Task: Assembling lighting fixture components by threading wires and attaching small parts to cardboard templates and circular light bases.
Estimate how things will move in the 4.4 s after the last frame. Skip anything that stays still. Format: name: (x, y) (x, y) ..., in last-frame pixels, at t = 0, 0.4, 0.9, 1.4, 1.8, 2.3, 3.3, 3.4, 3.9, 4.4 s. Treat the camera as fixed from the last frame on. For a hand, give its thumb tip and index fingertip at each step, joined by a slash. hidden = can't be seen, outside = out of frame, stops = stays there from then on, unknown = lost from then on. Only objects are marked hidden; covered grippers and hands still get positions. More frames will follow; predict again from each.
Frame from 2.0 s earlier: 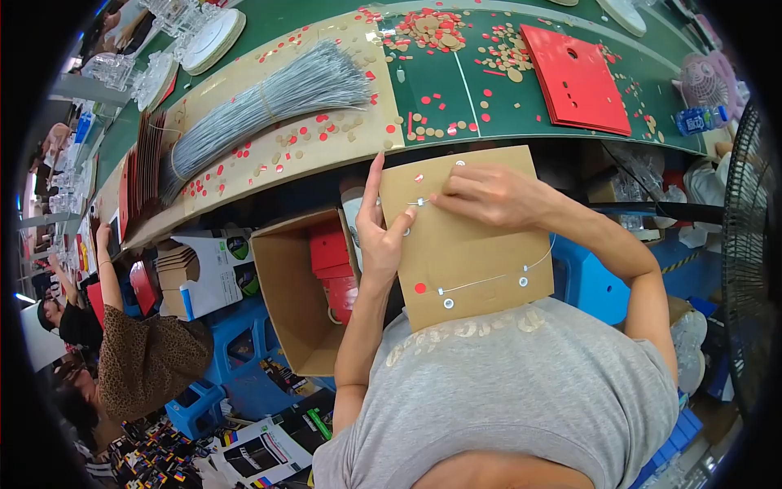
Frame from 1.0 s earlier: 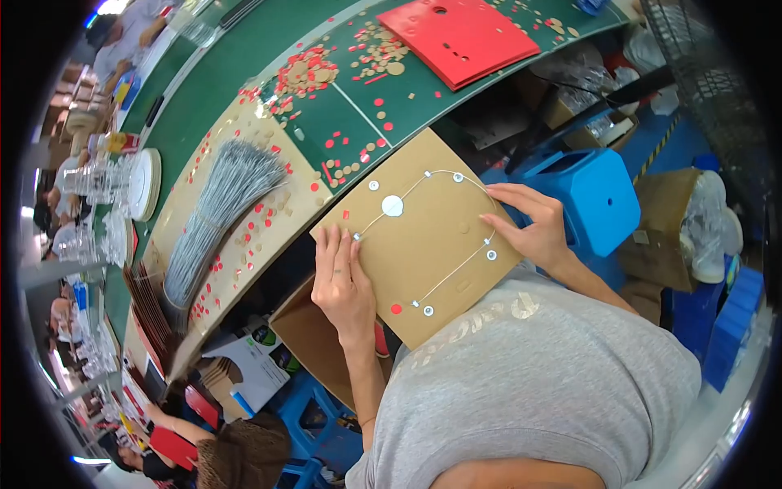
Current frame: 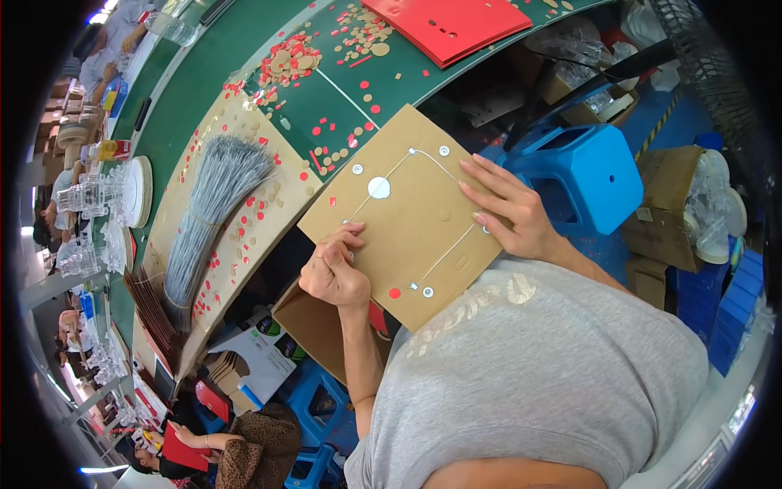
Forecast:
red and brown cardboard template: (406, 218) (411, 218) (391, 206) (418, 253) (422, 243) (427, 241) (440, 235) (437, 234) (432, 233) (439, 231)
thin silver wire tie: (464, 196) (458, 191) (423, 250) (445, 297) (454, 293) (462, 290) (476, 276) (473, 276) (462, 281) (468, 274)
left hand: (325, 242)/(349, 254) (342, 247)/(356, 249) (350, 247)/(309, 232) (351, 239)/(346, 240) (362, 238)/(354, 236) (367, 233)/(360, 233) (404, 227)/(392, 219) (400, 229)/(387, 221) (372, 233)/(377, 208) (375, 240)/(384, 210)
right hand: (482, 215)/(463, 186) (442, 187)/(419, 142) (360, 185)/(358, 148) (378, 207)/(348, 209) (388, 207)/(369, 211) (389, 218)/(375, 216) (384, 208)/(381, 202) (380, 208)/(380, 200) (393, 219)/(392, 209) (385, 196)/(382, 167)

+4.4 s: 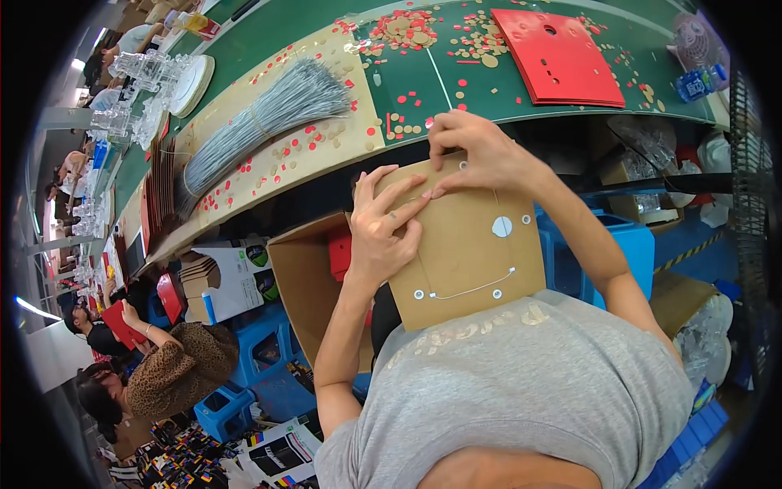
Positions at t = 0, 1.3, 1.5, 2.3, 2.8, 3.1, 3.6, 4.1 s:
red and brown cardboard template: (462, 241) outside outside (285, 28) stops
clear crystal lamp with round white base: hidden (432, 25) outside (278, 11) stops
left hand: (407, 218)/(429, 195) (258, 168)/(259, 162) (288, 145)/(275, 147) (298, 158)/(287, 155) (301, 147)/(292, 143) (299, 146)/(291, 140) (311, 158)/(297, 153) (290, 145)/(291, 141)
right hand: (436, 184)/(447, 158) outside outside (119, 77)/(105, 62) (147, 81)/(136, 64) (170, 80)/(162, 61) (122, 90)/(112, 67) unknown

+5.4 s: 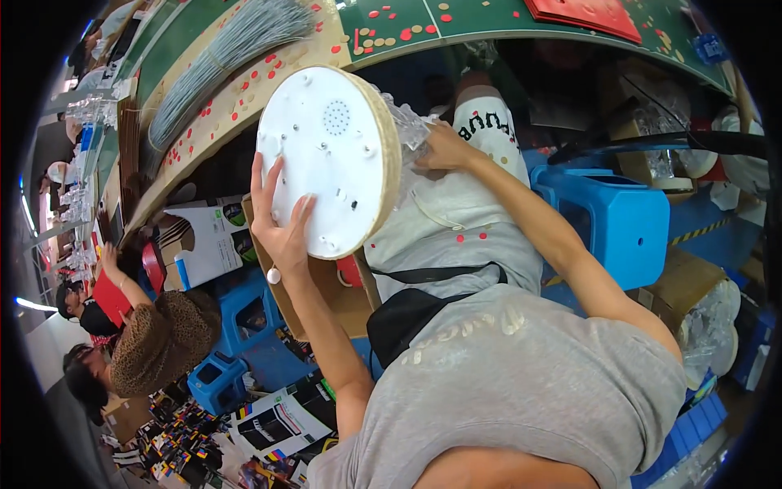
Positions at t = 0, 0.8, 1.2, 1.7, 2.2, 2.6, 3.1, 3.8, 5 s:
red and brown cardboard template: (586, 15) (586, 15) (586, 15) (586, 15) (586, 15) outside (470, 100) (422, 156) (421, 176)
clear crystal lamp with round white base: (336, 161) (437, 182) (425, 157) (424, 164) (413, 156) (418, 150) (348, 170) hidden hidden
left hand: (305, 193)/(275, 160) (408, 200)/(395, 154) (265, 176)/(301, 150) (370, 247)/(375, 270) (353, 232)/(361, 253) (356, 223)/(361, 247) (359, 220)/(377, 235) (347, 233)/(361, 222) (344, 152)/(329, 130)
right hand: (414, 162)/(412, 131) (514, 161)/(512, 138) (459, 221)/(426, 215) (423, 278)/(403, 223) (518, 14)/outside (535, 12)/(555, 0) (652, 105)/(631, 79) (523, 185)/(517, 132) (481, 160)/(446, 118)

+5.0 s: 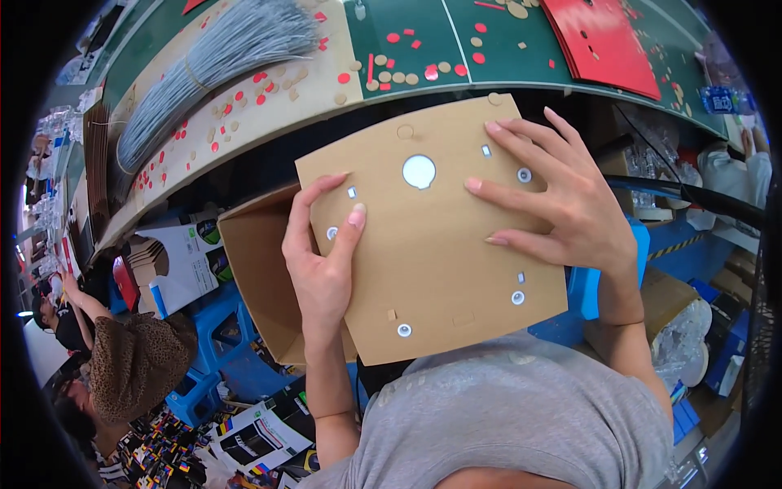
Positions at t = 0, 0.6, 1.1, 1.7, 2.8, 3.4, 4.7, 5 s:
red and brown cardboard template: (434, 232) (447, 233) (423, 244) (418, 317) (479, 253) (466, 239) (471, 244) (461, 239)
thin silver wire tie: hidden hidden hidden outside hidden (561, 268) (641, 243) (621, 249)
left hand: (360, 212)/(341, 181) (400, 237)/(410, 191) (397, 233)/(404, 184) (409, 235)/(418, 190) (451, 309)/(496, 264) (453, 320)/(507, 276) (490, 273)/(490, 238) (479, 280)/(488, 262)
right hand: (507, 234)/(481, 189) (304, 0)/outside (284, 8)/(283, 1) outside (635, 321)/(637, 305) (564, 278)/(535, 268) (545, 273)/(533, 258) (501, 313)/(506, 232)

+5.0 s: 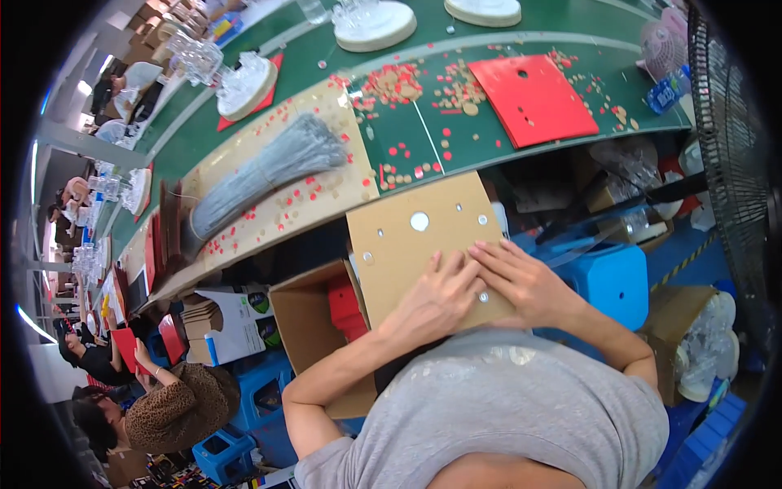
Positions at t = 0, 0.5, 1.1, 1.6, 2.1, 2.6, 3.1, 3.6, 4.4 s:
red and brown cardboard template: (428, 254) (442, 264) stops
thin silver wire tie: (568, 251) (541, 264) (537, 261) (529, 266) (533, 259) (533, 262) (520, 266) (520, 273) (526, 278)
left hand: (465, 298)/(468, 284) (421, 310)/(415, 304) (415, 308)/(382, 257) (418, 319)/(382, 256) (418, 321)/(375, 257) (418, 323)/(376, 257) (416, 325)/(372, 260) (408, 317)/(404, 308) (396, 294)/(367, 248)
right hand: (489, 322)/(475, 259) (461, 314)/(437, 305) (461, 312)/(438, 305) (459, 321)/(433, 306) (470, 319)/(440, 305) (463, 323)/(434, 308) (463, 321)/(439, 306) (454, 322)/(436, 313) (536, 281)/(537, 265)

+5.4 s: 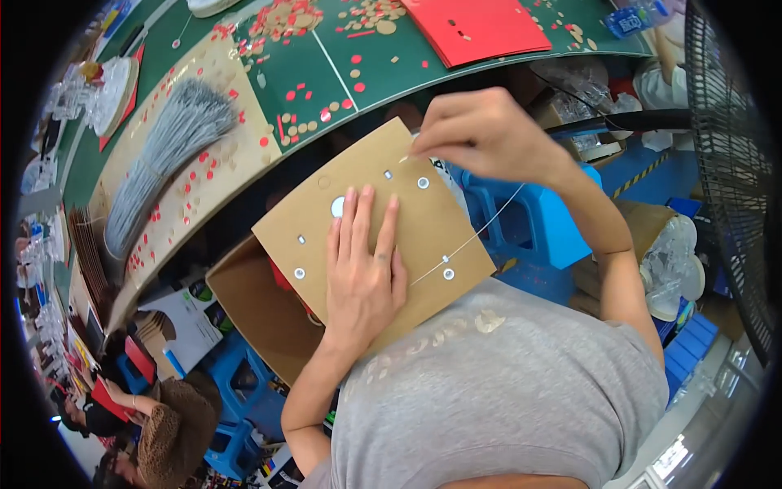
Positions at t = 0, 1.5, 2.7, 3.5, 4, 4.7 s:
red and brown cardboard template: (373, 238) (371, 246) (378, 256) (376, 252) (376, 251) (376, 246)
thin silver wire tie: (495, 218) (493, 225) (459, 185) (467, 235) (471, 238) (464, 249)
left hand: (385, 253)/(389, 198) (401, 257)/(390, 192) (320, 239)/(317, 238) (317, 241)/(263, 190) (319, 241)/(265, 187) (323, 249)/(283, 187)
right hand: (434, 146)/(418, 141) (447, 182)/(418, 166) (371, 225)/(344, 222) (387, 229)/(338, 219) (379, 230)/(336, 219) (372, 228)/(337, 216)

